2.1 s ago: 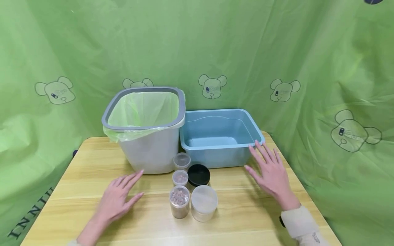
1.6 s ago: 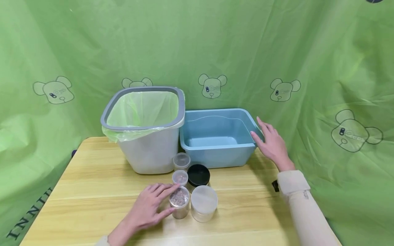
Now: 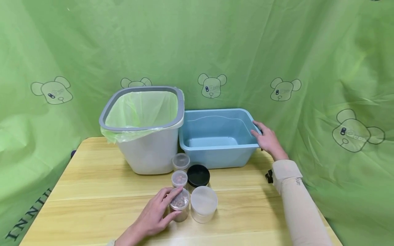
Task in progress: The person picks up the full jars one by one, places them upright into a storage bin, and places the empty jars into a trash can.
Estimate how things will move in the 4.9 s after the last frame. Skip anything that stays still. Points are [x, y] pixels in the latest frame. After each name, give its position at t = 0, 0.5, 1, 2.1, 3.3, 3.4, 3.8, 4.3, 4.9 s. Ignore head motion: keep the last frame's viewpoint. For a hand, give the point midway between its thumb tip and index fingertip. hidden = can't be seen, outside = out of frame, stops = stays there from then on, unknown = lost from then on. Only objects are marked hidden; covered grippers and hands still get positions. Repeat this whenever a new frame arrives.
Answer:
wide clear jar filled with brown food: [180, 204] [178, 202] [177, 189] [211, 135] [206, 121] [205, 122] [204, 125] [204, 128] [205, 132]
left hand: [191, 198] [189, 194] [188, 180] [223, 126] [215, 112] [214, 113] [213, 117] [213, 122] [214, 128]

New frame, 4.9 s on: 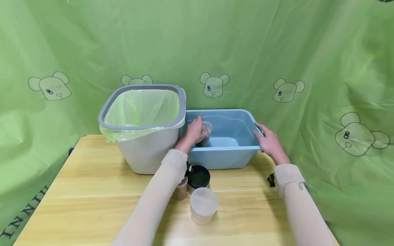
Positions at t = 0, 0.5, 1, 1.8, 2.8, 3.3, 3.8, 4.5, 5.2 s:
left hand: [215, 128] [213, 128] [212, 131] [212, 129] [227, 144] [200, 169] [193, 182] [193, 181] [196, 175]

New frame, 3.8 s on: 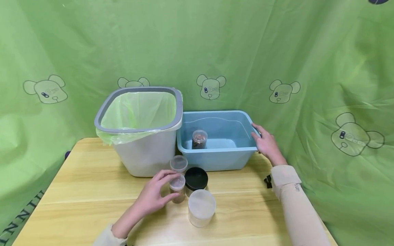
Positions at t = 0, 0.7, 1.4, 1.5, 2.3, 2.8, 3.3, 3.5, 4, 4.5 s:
slim clear jar filled with brown food: [177, 188] [178, 188] [180, 184] [181, 182] [203, 152] [212, 132] [210, 129] [210, 132] [212, 137] [213, 141]
left hand: [190, 183] [190, 183] [193, 177] [194, 175] [217, 144] [224, 124] [222, 120] [223, 123] [225, 131] [225, 139]

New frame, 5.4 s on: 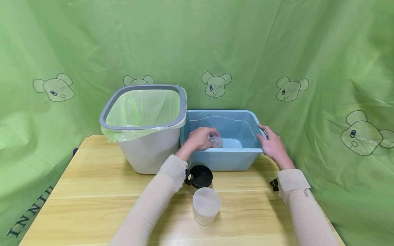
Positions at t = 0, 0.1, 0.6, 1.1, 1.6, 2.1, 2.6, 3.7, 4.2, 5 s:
left hand: [225, 140] [224, 141] [222, 141] [223, 141] [224, 140] [226, 140] [229, 137] [216, 152] [216, 155] [137, 117]
right hand: [267, 127] [267, 127] [267, 127] [267, 127] [267, 127] [267, 127] [268, 127] [267, 127] [269, 126] [230, 169]

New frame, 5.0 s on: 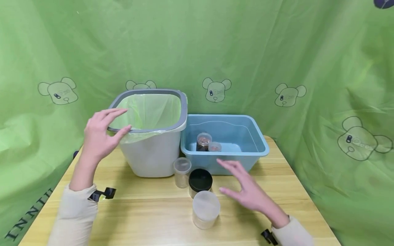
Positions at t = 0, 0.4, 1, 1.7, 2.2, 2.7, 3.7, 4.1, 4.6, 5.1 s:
large empty jar with translucent lid: [206, 209] [206, 209] [207, 211] [208, 188] [202, 141] [183, 105] [166, 115] [165, 118] hidden hidden
right hand: [229, 172] [213, 203] [212, 207] [218, 183] [216, 134] [196, 94] [175, 111] [173, 114] [175, 112] [189, 124]

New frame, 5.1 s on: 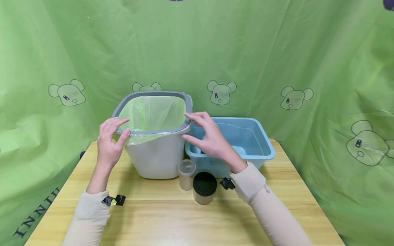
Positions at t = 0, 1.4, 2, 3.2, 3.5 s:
empty clear jar with black lid: [204, 188] [207, 188] [207, 180] [212, 129] [205, 117]
right hand: [194, 125] [214, 181] [216, 172] [225, 122] [216, 110]

